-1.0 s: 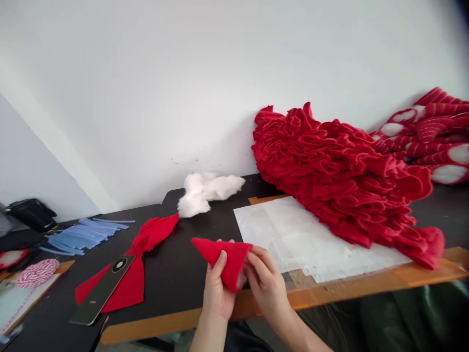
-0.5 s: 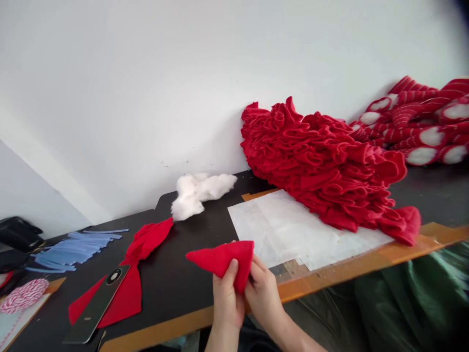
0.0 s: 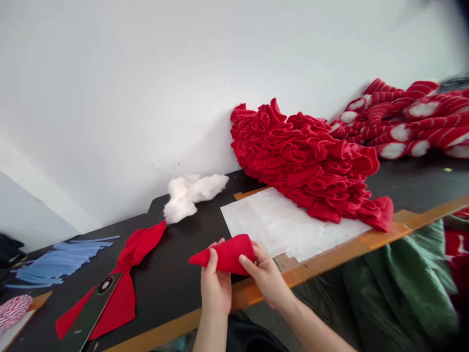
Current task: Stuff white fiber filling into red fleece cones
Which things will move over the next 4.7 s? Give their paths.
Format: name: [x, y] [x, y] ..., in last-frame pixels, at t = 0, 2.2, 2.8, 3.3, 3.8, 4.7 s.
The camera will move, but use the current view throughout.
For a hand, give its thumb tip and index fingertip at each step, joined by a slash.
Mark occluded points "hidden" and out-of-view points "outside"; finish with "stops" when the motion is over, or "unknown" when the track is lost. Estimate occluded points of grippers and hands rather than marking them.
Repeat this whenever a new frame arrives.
red fleece cone: [145, 240] [145, 240] [145, 240] [150, 235] [203, 229] [236, 245]
tuft of white fiber filling: hidden hidden hidden hidden [225, 239] [236, 253]
left hand: [214, 248]/[216, 244] [166, 251]/[167, 254] [191, 219]/[194, 211] [148, 221]/[142, 216] [189, 236]/[193, 234] [235, 251]/[236, 249]
right hand: [240, 255]/[233, 245] [226, 220]/[218, 216] [194, 213]/[190, 218] unknown

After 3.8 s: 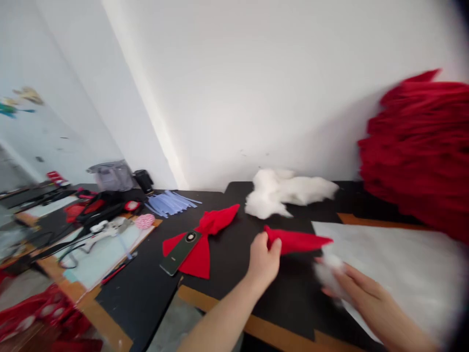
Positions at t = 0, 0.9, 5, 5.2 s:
red fleece cone: [293, 241] [346, 290] [306, 308] [260, 276]
tuft of white fiber filling: [331, 272] [354, 306] hidden hidden
left hand: [275, 239]/[278, 239] [354, 302]/[348, 297] [288, 263]/[288, 263] [254, 240]/[256, 246]
right hand: [330, 272]/[324, 275] [369, 318]/[348, 313] [293, 325]/[275, 293] [312, 332]/[283, 325]

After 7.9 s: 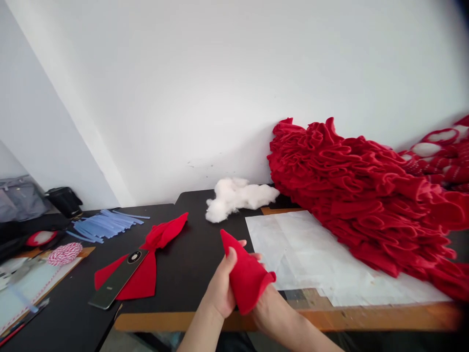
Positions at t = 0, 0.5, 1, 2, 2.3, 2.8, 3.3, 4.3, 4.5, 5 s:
red fleece cone: [246, 275] [241, 268] [217, 256] [230, 222] [215, 224] [228, 240] [245, 250] [242, 260] [243, 258] [249, 256]
large clump of white fiber filling: [237, 198] [237, 198] [237, 198] [233, 198] [230, 205] stops
tuft of white fiber filling: hidden hidden [222, 266] [219, 240] [218, 234] hidden hidden hidden hidden hidden
tuft of white fiber filling: hidden hidden hidden [241, 217] [276, 208] [237, 255] [253, 270] [243, 275] [246, 275] [255, 274]
left hand: [233, 247]/[243, 243] [227, 244]/[233, 243] [213, 245]/[220, 248] [238, 224]/[233, 213] [215, 212]/[216, 214] [227, 233]/[236, 235] [239, 264]/[239, 268] [232, 269]/[231, 266] [234, 269]/[232, 260] [244, 273]/[242, 265]
right hand: [238, 288]/[227, 278] [241, 285]/[223, 279] [240, 288]/[225, 278] [238, 205]/[239, 208] [277, 205]/[279, 203] [245, 257]/[238, 236] [253, 248]/[257, 244] [254, 272]/[250, 257] [259, 271]/[254, 254] [265, 264]/[254, 252]

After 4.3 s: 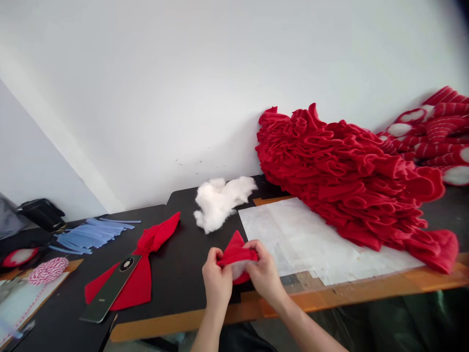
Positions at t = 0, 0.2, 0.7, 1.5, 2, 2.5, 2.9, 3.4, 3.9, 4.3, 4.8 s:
red fleece cone: [237, 254] [238, 252] [243, 249] [239, 259] [238, 261] [244, 259] [225, 265] [224, 261] [209, 259] [200, 259] [209, 259]
tuft of white fiber filling: [239, 269] [241, 268] [251, 267] [245, 275] [240, 274] [249, 272] [237, 277] [228, 272] [219, 267] [213, 264] [218, 263]
small wisp of white fiber filling: hidden hidden hidden hidden hidden hidden hidden hidden [229, 263] [251, 205] [251, 205]
left hand: [228, 264]/[226, 261] [230, 264]/[227, 256] [239, 267]/[237, 260] [228, 269]/[229, 263] [227, 271]/[227, 273] [238, 287]/[227, 295] [215, 247]/[221, 244] [224, 254]/[222, 247] [215, 250]/[208, 251] [186, 248]/[196, 244] [213, 254]/[205, 244]
right hand: [249, 265]/[244, 250] [255, 263]/[249, 247] [260, 255]/[248, 246] [252, 268]/[247, 254] [254, 271]/[247, 260] [267, 254]/[257, 254] [254, 277]/[243, 269] [240, 279]/[235, 257] [226, 263]/[228, 270] [237, 236]/[235, 234] [221, 267]/[207, 255]

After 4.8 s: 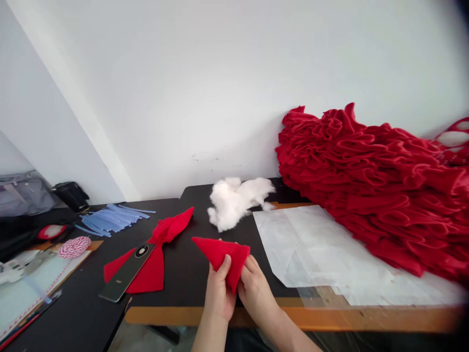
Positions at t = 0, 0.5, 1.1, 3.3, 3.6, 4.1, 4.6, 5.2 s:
red fleece cone: [225, 258] [221, 261] [232, 257] [77, 227] stops
red fleece cone: [174, 226] [174, 226] [174, 226] [175, 219] [189, 212] [212, 257] [213, 256] [237, 274]
small wisp of white fiber filling: [267, 206] [267, 206] [267, 206] [267, 206] [265, 203] [276, 237] [251, 299] [249, 271]
left hand: [228, 254]/[219, 242] [217, 250]/[228, 250] [240, 259]/[225, 246] [173, 234]/[174, 225] [184, 212]/[184, 214] [202, 287]/[209, 272] [206, 274]/[206, 274] [237, 267]/[237, 269]
right hand: [236, 269]/[222, 254] [244, 281]/[232, 270] [256, 260]/[252, 260] [268, 283]/[261, 278] [272, 214]/[263, 207] [269, 239]/[266, 241] [257, 301]/[251, 298] [259, 284]/[247, 278]

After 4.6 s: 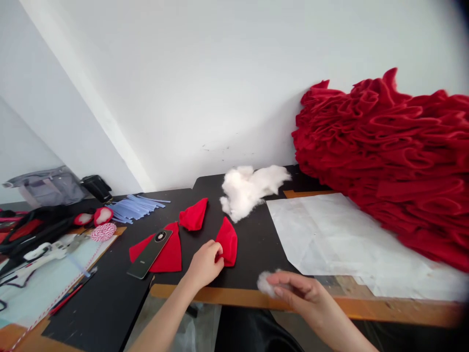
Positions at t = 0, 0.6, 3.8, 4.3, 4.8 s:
red fleece cone: [227, 242] [249, 260] [283, 301] [278, 299] [269, 292]
small wisp of white fiber filling: [267, 284] [263, 258] hidden hidden hidden
left hand: [220, 258]/[220, 259] [252, 253]/[252, 255] [255, 255]/[255, 240] [243, 246]/[247, 238] [238, 248]/[239, 246]
right hand: [273, 285]/[266, 283] [274, 270]/[262, 264] unknown

